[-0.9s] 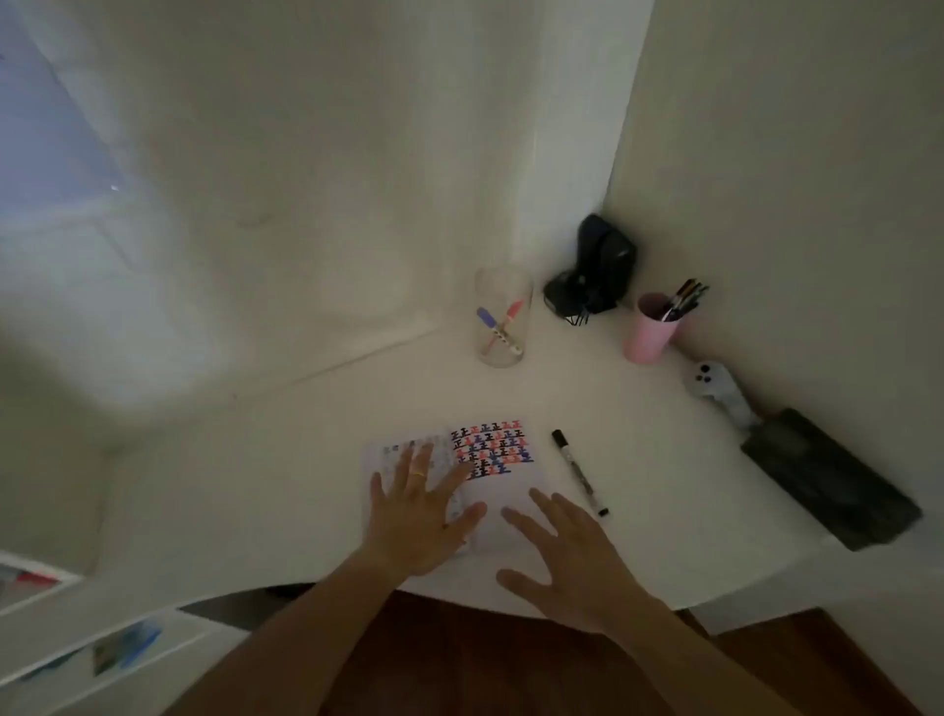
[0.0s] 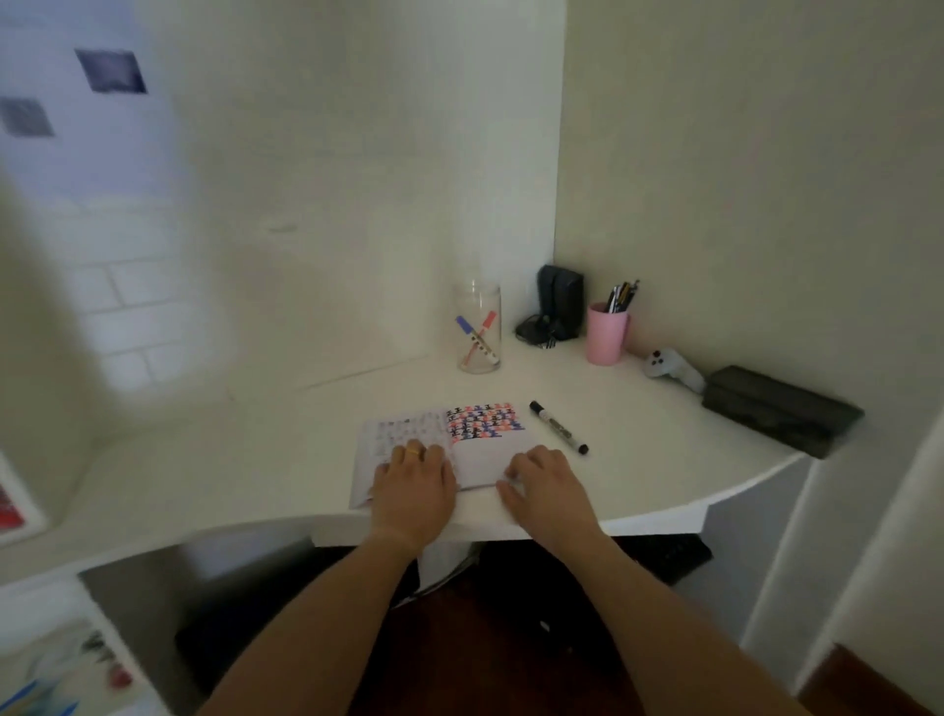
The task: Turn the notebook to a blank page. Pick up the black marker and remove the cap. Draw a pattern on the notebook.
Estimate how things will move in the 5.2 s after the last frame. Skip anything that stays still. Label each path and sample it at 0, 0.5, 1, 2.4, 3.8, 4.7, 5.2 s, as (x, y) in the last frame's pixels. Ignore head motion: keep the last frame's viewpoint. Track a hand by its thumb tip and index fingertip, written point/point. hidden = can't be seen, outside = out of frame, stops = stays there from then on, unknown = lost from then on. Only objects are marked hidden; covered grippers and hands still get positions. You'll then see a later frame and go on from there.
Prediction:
black whiteboard marker with white barrel: (559, 428) (546, 420) (505, 368) (512, 369) (550, 401) stops
black marker cap: (535, 407) (535, 409) (489, 350) hidden (471, 421) stops
left hand: (445, 466)/(433, 472) (460, 457)/(447, 442) (477, 436)/(468, 404) (472, 365)/(465, 400) (469, 413)/(473, 409) stops
right hand: (505, 482)/(515, 480) (538, 430)/(539, 407) (508, 367)/(497, 354) (497, 356)/(489, 372) (511, 412)/(508, 412) stops

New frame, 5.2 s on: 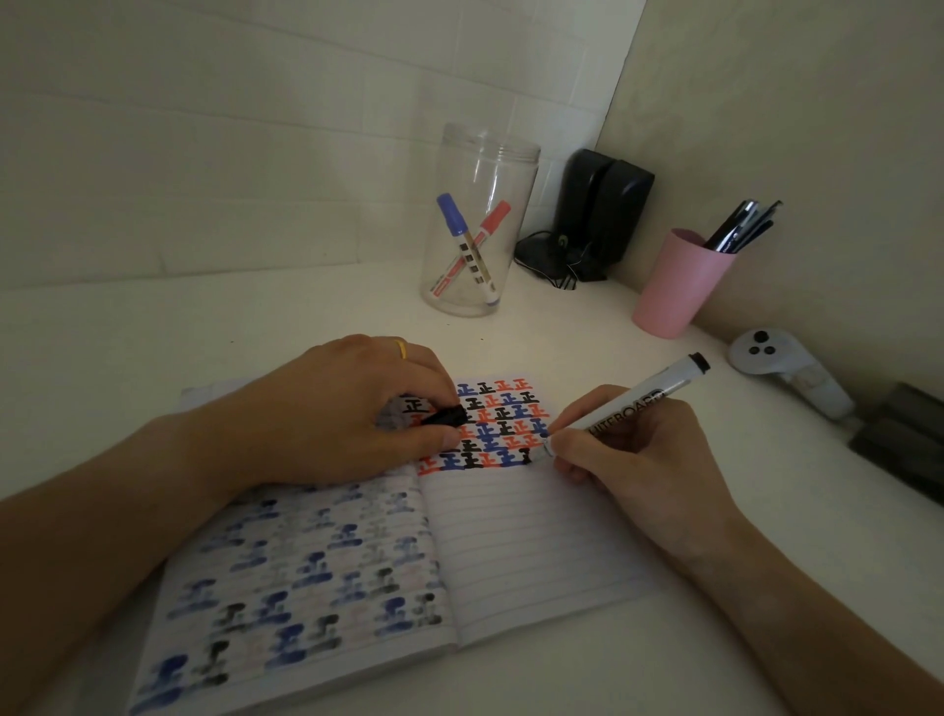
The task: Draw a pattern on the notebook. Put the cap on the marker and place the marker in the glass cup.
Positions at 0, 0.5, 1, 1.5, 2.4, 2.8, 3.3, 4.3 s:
black whiteboard marker with white barrel: (619, 407) (647, 372) (590, 314) (557, 313) (542, 314) (532, 323) (535, 325) (478, 239)
black marker cap: (447, 418) (443, 409) (450, 347) (419, 311) (421, 319) (432, 327) (439, 315) (514, 122)
left hand: (466, 431)/(469, 409) (464, 427)/(463, 405) (465, 370)/(464, 358) (426, 347)/(418, 319) (428, 352)/(423, 322) (439, 355)/(436, 327) (438, 318)/(443, 335) (385, 296)/(387, 289)
right hand: (555, 437)/(550, 438) (578, 388)/(578, 387) (561, 304)/(548, 285) (544, 323)/(521, 316) (539, 328)/(510, 315) (524, 335)/(495, 322) (527, 343)/(495, 324) (507, 191)/(522, 150)

